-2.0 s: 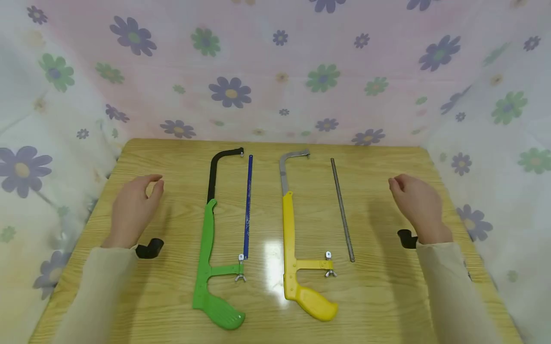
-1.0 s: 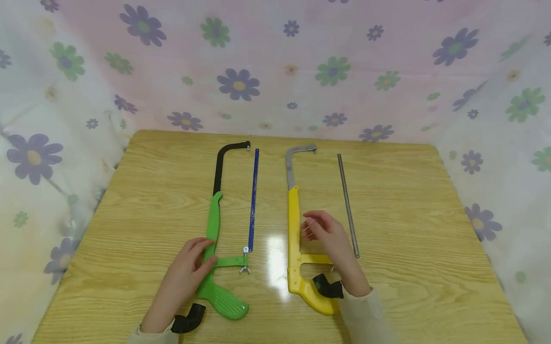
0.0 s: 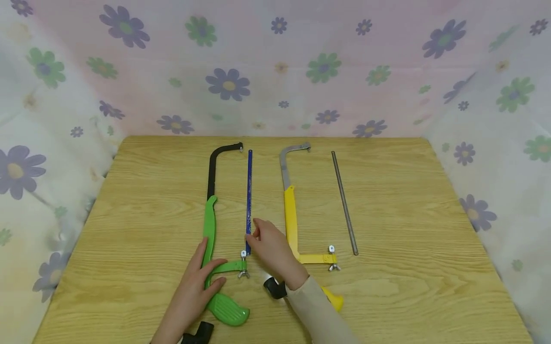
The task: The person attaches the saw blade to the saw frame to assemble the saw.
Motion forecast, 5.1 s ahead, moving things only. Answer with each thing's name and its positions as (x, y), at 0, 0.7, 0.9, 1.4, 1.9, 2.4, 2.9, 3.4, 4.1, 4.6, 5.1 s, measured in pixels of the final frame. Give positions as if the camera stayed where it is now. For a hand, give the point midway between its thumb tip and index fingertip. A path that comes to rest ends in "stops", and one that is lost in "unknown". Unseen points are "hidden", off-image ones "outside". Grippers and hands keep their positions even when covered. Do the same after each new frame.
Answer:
right hand: (254, 230) (252, 226) (255, 225) (261, 222) (264, 224) (266, 226) (266, 226) (269, 232) (269, 231) (273, 223) (270, 217)

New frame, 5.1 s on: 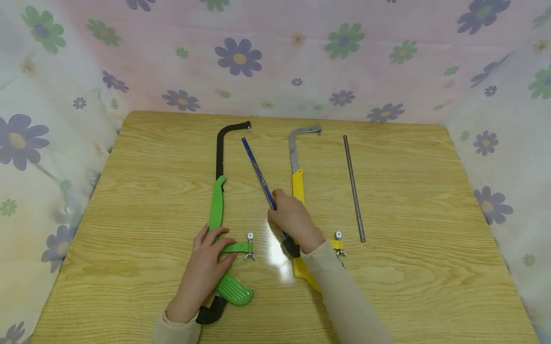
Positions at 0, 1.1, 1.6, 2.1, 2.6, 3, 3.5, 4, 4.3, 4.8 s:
blue saw blade: (263, 183) (261, 190) (258, 184) (258, 182) (256, 180) stops
right hand: (278, 202) (267, 215) (264, 207) (262, 204) (261, 202) (259, 201) stops

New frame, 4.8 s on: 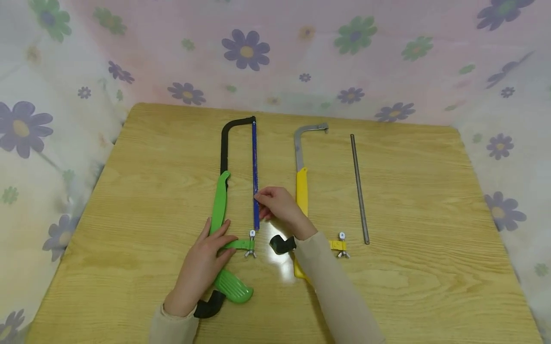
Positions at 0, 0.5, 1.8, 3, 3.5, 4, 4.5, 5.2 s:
right hand: (258, 199) (257, 201) (256, 203) (252, 249) (251, 266) (254, 268) stops

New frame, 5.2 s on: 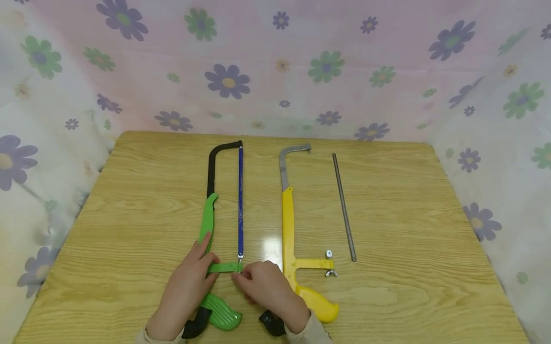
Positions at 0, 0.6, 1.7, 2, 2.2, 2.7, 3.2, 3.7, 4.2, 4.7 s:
right hand: (242, 286) (249, 284) (246, 278) (244, 279) (243, 280) (247, 280) (249, 280) (248, 277) (250, 279) (244, 280)

